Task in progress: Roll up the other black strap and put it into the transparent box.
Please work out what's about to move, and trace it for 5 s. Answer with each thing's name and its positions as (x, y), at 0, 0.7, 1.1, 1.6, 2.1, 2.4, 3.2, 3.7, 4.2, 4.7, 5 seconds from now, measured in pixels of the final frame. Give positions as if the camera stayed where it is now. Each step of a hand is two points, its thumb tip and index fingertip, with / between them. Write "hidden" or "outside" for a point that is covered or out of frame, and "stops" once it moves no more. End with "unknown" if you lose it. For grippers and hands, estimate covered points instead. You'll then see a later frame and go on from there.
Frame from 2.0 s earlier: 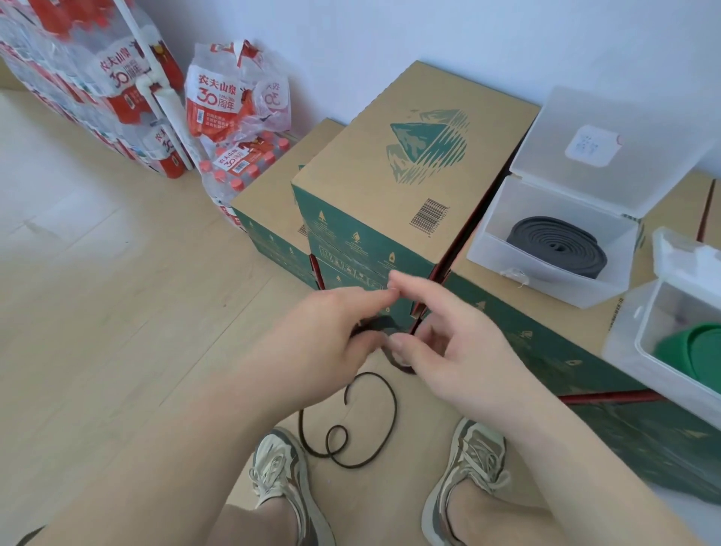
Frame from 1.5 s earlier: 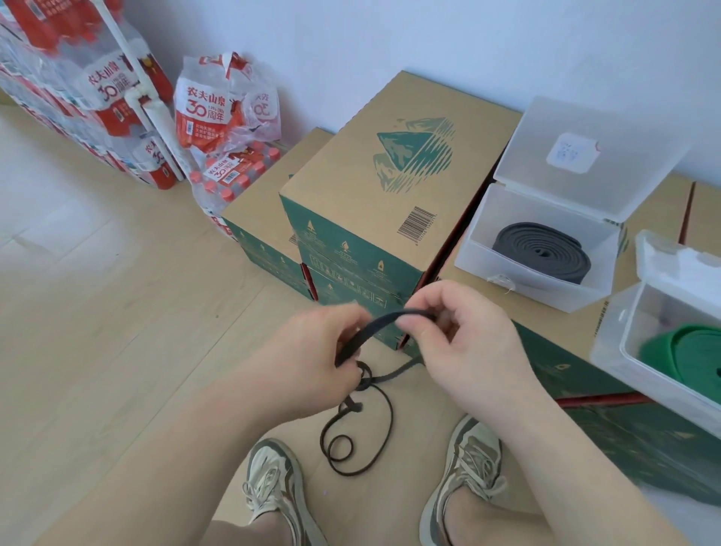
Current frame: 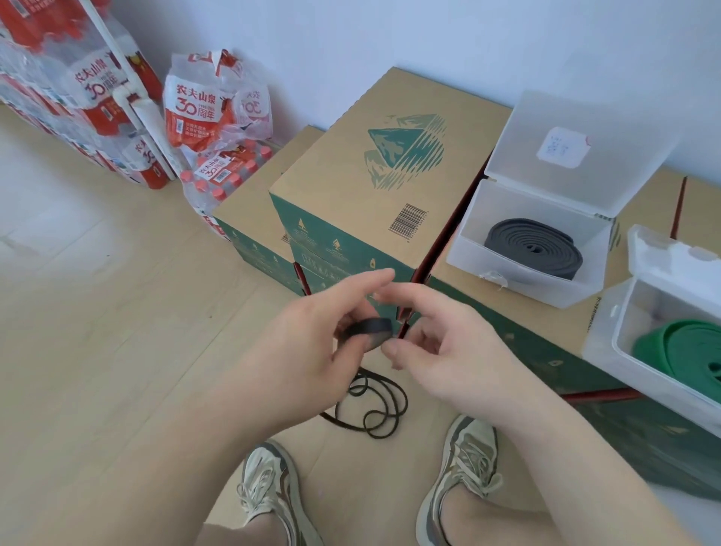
thin black strap: (374, 329) (385, 290) (375, 325) (388, 318) (391, 325) (389, 282) (382, 324) (343, 357) (397, 360) (391, 354) (375, 350)
left hand: (361, 334)/(394, 272) (344, 313)/(359, 295) (367, 343)/(383, 305) (347, 314)/(378, 287) (368, 418)/(370, 398) (340, 320)/(351, 302) (325, 345)/(340, 344) (356, 298)/(354, 278) (355, 303)/(361, 304) (375, 340)/(381, 330) (371, 308)/(372, 299)
right hand: (388, 341)/(372, 293) (444, 305)/(439, 273) (411, 307)/(399, 302) (434, 311)/(428, 266) (436, 275)/(423, 266) (449, 304)/(443, 286) (460, 285)/(456, 263) (337, 370)/(336, 357) (390, 307)/(377, 332) (403, 295)/(389, 317) (389, 323)/(363, 300)

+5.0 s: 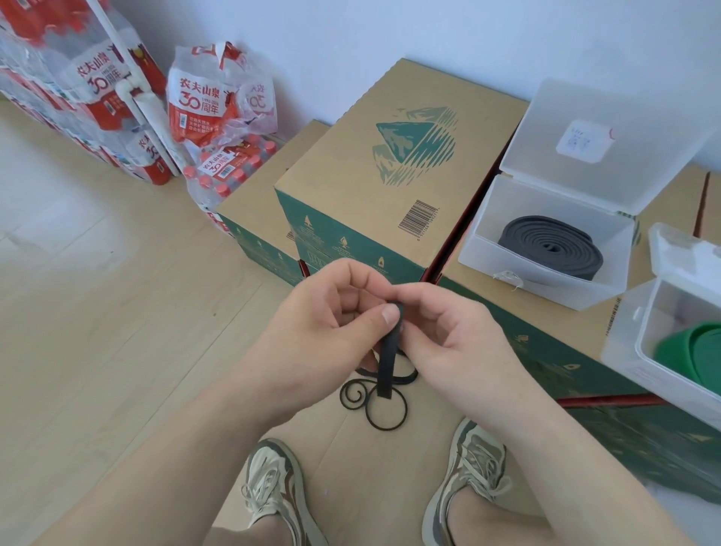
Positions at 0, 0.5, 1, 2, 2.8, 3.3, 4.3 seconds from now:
thin black strap: (388, 355) (394, 313) (392, 315) (389, 303) (383, 308) (381, 311) (386, 293)
left hand: (383, 311)/(385, 301) (387, 324)/(401, 289) (380, 313)/(397, 301) (376, 307)/(395, 299) (388, 318)/(375, 313) (383, 317)/(352, 321) (381, 294)/(360, 295)
right hand: (401, 326)/(374, 302) (421, 300)/(410, 301) (405, 305)/(404, 310) (402, 308)/(395, 314) (402, 311)/(385, 307) (391, 313)/(389, 310) (407, 302)/(400, 305)

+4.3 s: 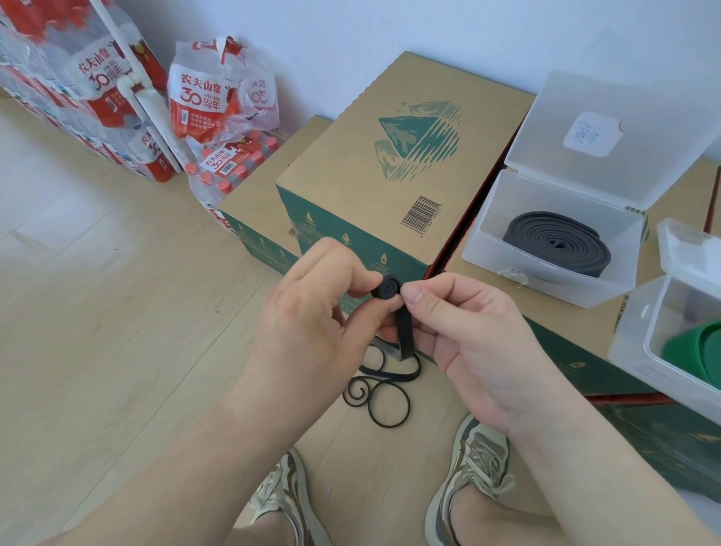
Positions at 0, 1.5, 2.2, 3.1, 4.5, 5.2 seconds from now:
thin black strap: (389, 290) (392, 305) (395, 300) (394, 291) (393, 287) (405, 294)
left hand: (384, 292)/(362, 293) (390, 317)/(390, 298) (394, 313)/(391, 268) (390, 310)/(392, 270) (382, 304)/(387, 275) (400, 302)/(418, 271)
right hand: (410, 300)/(403, 303) (411, 311)/(403, 310) (413, 307)/(400, 302) (408, 300)/(418, 278) (407, 297)/(415, 274) (423, 292)/(420, 280)

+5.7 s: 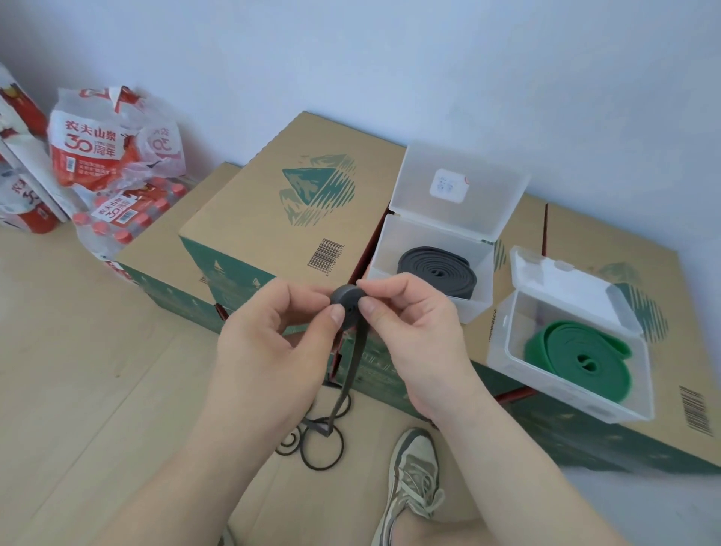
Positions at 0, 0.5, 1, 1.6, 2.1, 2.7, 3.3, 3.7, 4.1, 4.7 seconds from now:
thin black strap: (348, 302) (328, 309) (325, 314) (309, 299) (319, 326) (319, 329) (316, 314) (317, 330) (317, 314) (317, 331)
left hand: (336, 311)/(336, 311) (317, 321)/(325, 300) (318, 318)/(301, 293) (298, 307)/(294, 286) (302, 326)/(309, 303) (310, 332)/(310, 304) (307, 324)/(303, 303) (302, 333)/(312, 296) (302, 317)/(295, 314) (298, 328)/(313, 299)
right hand: (365, 304)/(361, 295) (345, 315)/(351, 299) (341, 311)/(328, 301) (332, 312)/(333, 288) (331, 319)/(321, 304) (344, 318)/(313, 309) (340, 304)/(324, 286) (332, 319)/(318, 305) (340, 306)/(329, 290) (325, 318)/(324, 304)

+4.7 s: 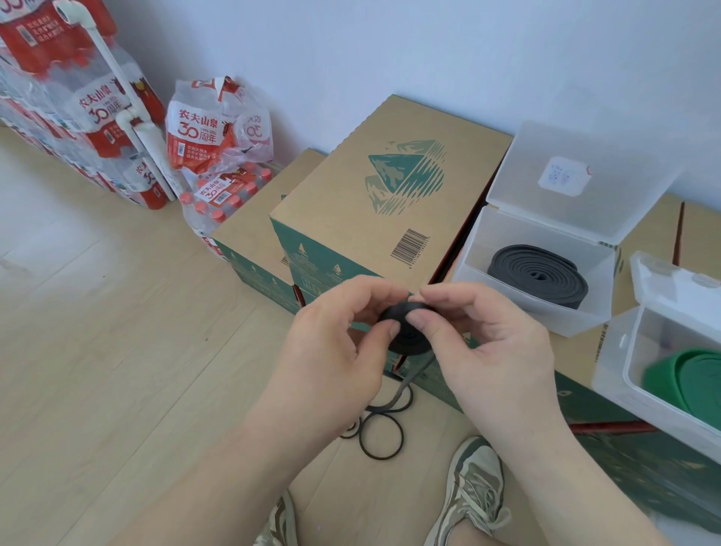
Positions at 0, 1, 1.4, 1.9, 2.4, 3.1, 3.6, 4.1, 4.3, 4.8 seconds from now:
thin black strap: (408, 329) (406, 337) (400, 309) (399, 305) (400, 328) (402, 332) (403, 321) (395, 314) (408, 332) (399, 312)
left hand: (386, 323)/(407, 294) (394, 331)/(403, 310) (380, 312)/(381, 295) (377, 310)/(387, 283) (382, 321)/(400, 292) (386, 321)/(404, 300) (386, 318)/(385, 299) (377, 301)/(380, 279) (392, 324)/(382, 315) (374, 311)/(388, 287)
right hand: (416, 316)/(419, 301) (415, 325)/(406, 317) (420, 313)/(420, 294) (426, 305)/(429, 282) (422, 318)/(409, 306) (431, 320)/(414, 314) (430, 315)/(420, 309) (419, 307)/(425, 285) (422, 317)/(415, 301) (421, 310)/(430, 291)

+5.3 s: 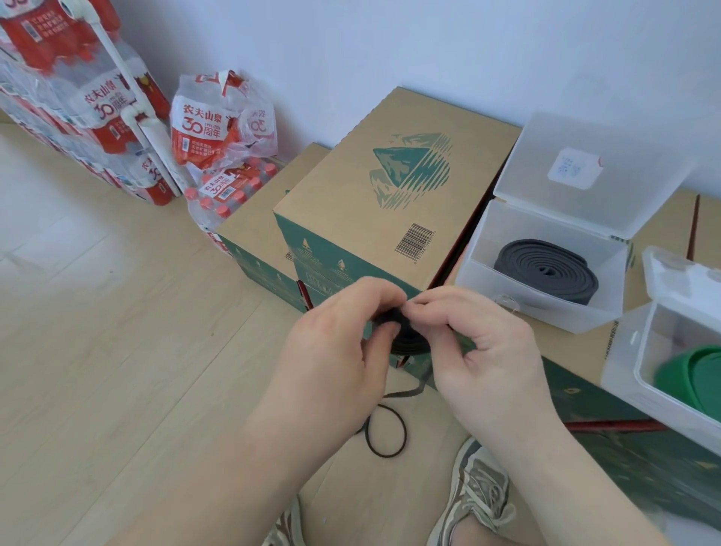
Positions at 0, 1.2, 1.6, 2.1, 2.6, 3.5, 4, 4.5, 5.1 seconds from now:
thin black strap: (407, 333) (395, 294) (410, 329) (406, 300) (404, 321) (409, 314) (411, 322) (412, 313) (407, 319)
left hand: (390, 322)/(407, 302) (366, 297)/(369, 265) (388, 318)/(399, 283) (373, 304)/(375, 282) (379, 310)/(397, 289) (377, 302)/(386, 284) (392, 315)/(402, 288) (382, 308)/(392, 285) (378, 311)/(391, 294)
right hand: (428, 317)/(409, 314) (430, 305)/(436, 282) (435, 313)/(423, 310) (433, 302)/(441, 274) (423, 314)/(427, 291) (433, 303)/(440, 278) (442, 312)/(430, 300) (446, 300)/(444, 286) (429, 311)/(429, 296)

